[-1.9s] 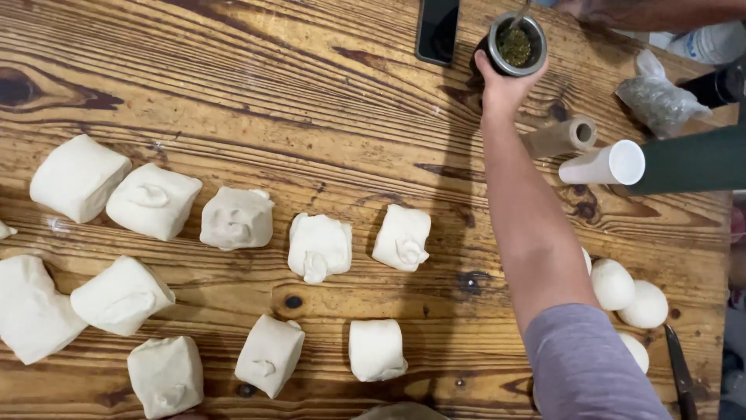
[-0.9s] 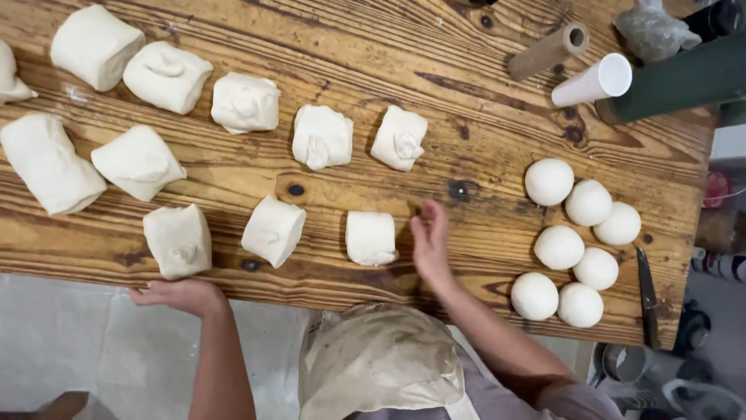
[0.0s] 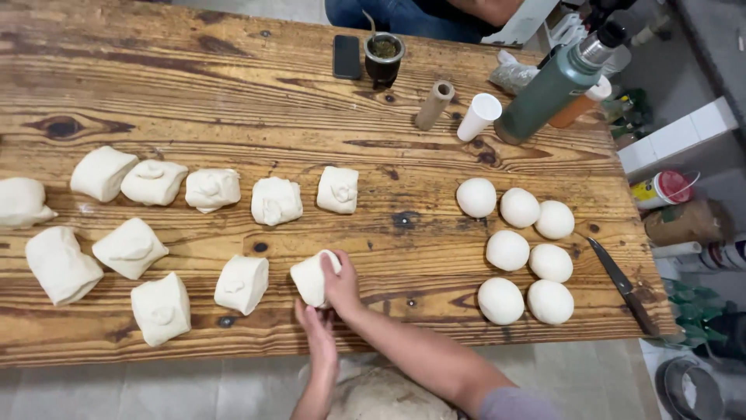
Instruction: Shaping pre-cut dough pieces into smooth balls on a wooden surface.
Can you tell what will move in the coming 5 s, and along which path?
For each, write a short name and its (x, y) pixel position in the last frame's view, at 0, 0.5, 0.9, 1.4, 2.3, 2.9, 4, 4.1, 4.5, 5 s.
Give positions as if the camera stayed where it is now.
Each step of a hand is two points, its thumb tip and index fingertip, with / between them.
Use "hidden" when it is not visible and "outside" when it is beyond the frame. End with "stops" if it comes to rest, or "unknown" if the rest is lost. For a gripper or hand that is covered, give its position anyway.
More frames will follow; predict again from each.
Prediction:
white dough piece: (315, 279) (377, 265) (390, 272) (386, 266) (386, 264) (387, 272) (387, 273) (389, 251) (390, 275) (387, 261)
left hand: (305, 309)/(304, 294) (362, 249)/(368, 251) (381, 250)/(383, 261) (375, 260)/(374, 248) (373, 250)/(380, 255) (382, 255)/(382, 257) (373, 248)/(373, 244) (373, 238)/(372, 230) (380, 245)/(379, 250) (376, 247)/(374, 249)
right hand: (327, 258)/(329, 254) (387, 240)/(388, 234) (403, 262)/(399, 265) (402, 239)/(395, 251) (401, 244)/(391, 254) (395, 249)/(389, 258) (397, 249)/(389, 259) (397, 242)/(387, 241) (401, 249)/(395, 257) (398, 244)/(392, 244)

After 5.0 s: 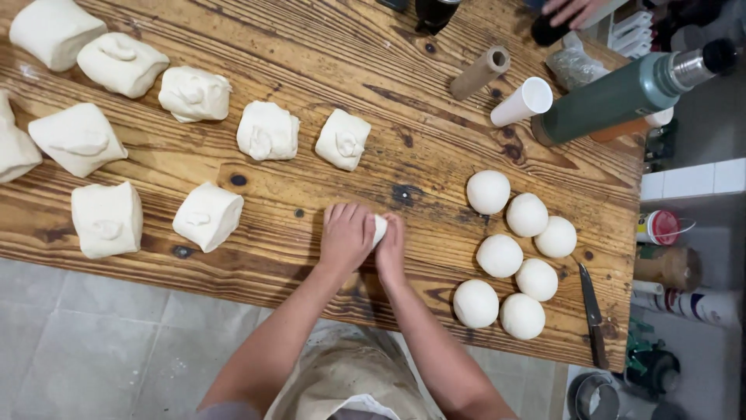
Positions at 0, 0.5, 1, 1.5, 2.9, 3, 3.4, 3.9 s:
white dough piece: (375, 231) (370, 239) (373, 240) (367, 253) (378, 237) (376, 234) (369, 242) (372, 248)
left hand: (370, 217)/(366, 217) (362, 220)/(367, 222) (370, 226)/(373, 220) (363, 235)/(361, 246) (375, 229)/(374, 214) (378, 237)/(374, 225) (358, 232)/(362, 231) (371, 239)/(370, 240)
right hand: (393, 218)/(387, 215) (394, 227)/(379, 226) (391, 227)/(376, 223) (389, 235)/(375, 241) (396, 220)/(384, 228) (394, 226)/(384, 226) (390, 229)/(371, 228) (387, 232)/(375, 234)

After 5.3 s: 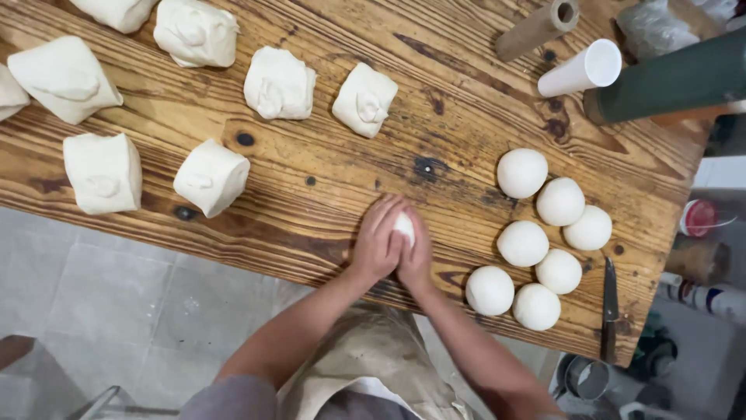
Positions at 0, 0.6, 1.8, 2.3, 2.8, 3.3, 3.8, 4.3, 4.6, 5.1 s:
white dough piece: (401, 229) (366, 205) (406, 212) (481, 228) stops
white dough piece: (364, 99) (364, 99) (364, 99) (364, 99) (364, 99) (364, 99) (357, 129) (387, 174) (383, 176) (376, 180)
left hand: (396, 223)/(402, 196) (365, 209)/(373, 186) (391, 198)/(409, 173) (324, 225)/(341, 227) (265, 230)/(292, 235) (220, 250)/(240, 245) (278, 221)/(281, 202) (390, 156)/(390, 144) (370, 144)/(376, 148) (337, 179)/(340, 157)
right hand: (400, 227)/(402, 204) (371, 209)/(377, 181) (430, 198)/(422, 181) (523, 220)/(532, 206) (431, 170)/(464, 144) (404, 82)/(403, 73) (330, 130)/(354, 108) (424, 147)/(432, 145) (376, 143)/(378, 140) (400, 149)/(383, 156)

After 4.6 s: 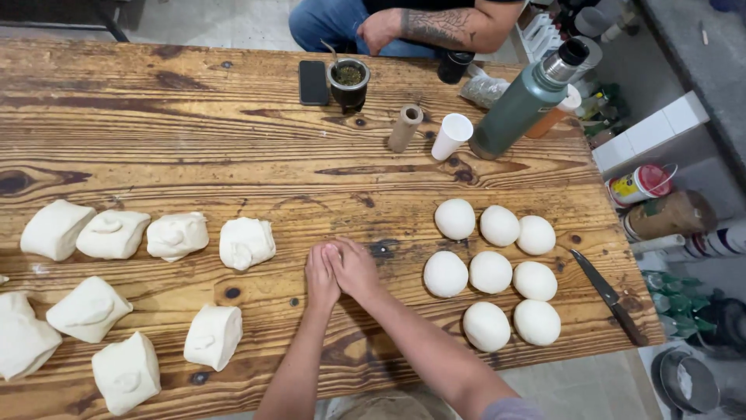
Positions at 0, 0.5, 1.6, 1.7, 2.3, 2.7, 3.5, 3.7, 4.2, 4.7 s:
white dough piece: (351, 270) (347, 275) (329, 301) (324, 292) (335, 320) (324, 296) (328, 311) (339, 317) (337, 318) (331, 320)
left hand: (324, 251)/(332, 252) (307, 287)/(304, 271) (289, 293)/(301, 289) (290, 291)/(302, 289) (325, 309)/(323, 315) (306, 296)/(307, 287) (289, 315)/(291, 300) (316, 311)/(320, 313) (329, 307)/(328, 310) (316, 304)/(319, 301)
right hand: (327, 248)/(330, 246) (351, 244)/(343, 255) (332, 276)/(321, 281) (338, 271)/(329, 265) (339, 287)/(328, 302) (346, 280)/(335, 282) (338, 283)/(333, 286) (347, 291)/(335, 296) (344, 295)/(336, 306) (332, 287)/(330, 298)

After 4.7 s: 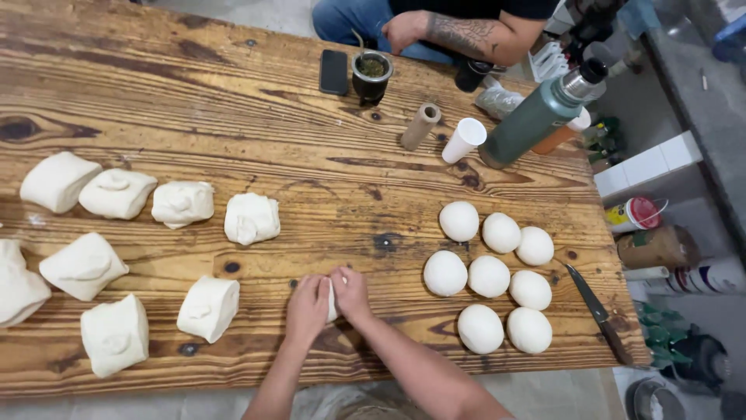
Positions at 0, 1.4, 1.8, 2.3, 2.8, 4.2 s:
white dough piece: (331, 301) (326, 322) (328, 307) (323, 322) (320, 318) (305, 308)
left hand: (321, 282)/(323, 279) (318, 310)/(317, 319) (316, 298)/(319, 300) (311, 311)/(314, 310) (310, 309)/(316, 306) (300, 309)/(294, 289)
right hand: (336, 269)/(332, 280) (328, 294)/(332, 310) (340, 286)/(327, 295) (339, 294)/(327, 303) (331, 296)/(325, 307) (303, 300)/(298, 284)

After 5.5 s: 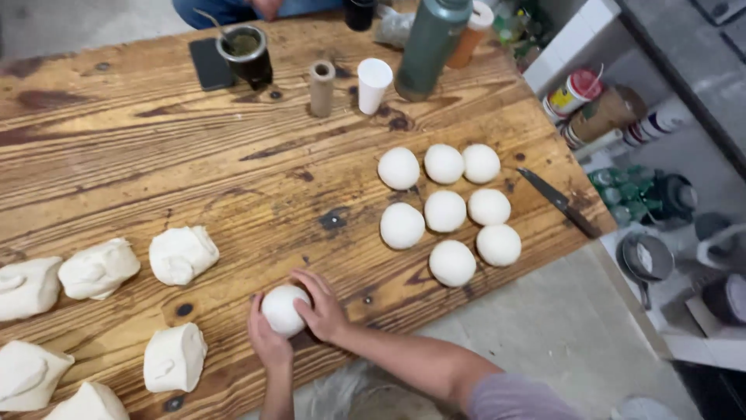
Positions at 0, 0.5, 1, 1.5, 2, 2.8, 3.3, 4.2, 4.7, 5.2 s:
white dough piece: (284, 310) (397, 274) stops
white dough piece: (175, 358) (175, 358) (175, 358) (174, 355) (194, 351) (227, 339) (232, 341) (253, 322) (254, 331) (256, 359)
left hand: (258, 314)/(257, 295) (339, 261)/(340, 239) outside/(240, 412) outside (182, 347)/(152, 350) (192, 336)/(189, 334) (183, 356)/(198, 343) (204, 332)/(232, 321) (208, 356)/(226, 340) (228, 357)/(250, 358)
right hand: (289, 301)/(284, 279) (414, 272)/(412, 253) (280, 336)/(272, 309) (184, 361)/(175, 360) (220, 311)/(218, 303) (217, 307)/(216, 316) (214, 314)/(214, 327) (259, 303)/(249, 316) (259, 305)/(249, 315) (239, 349)/(241, 351)

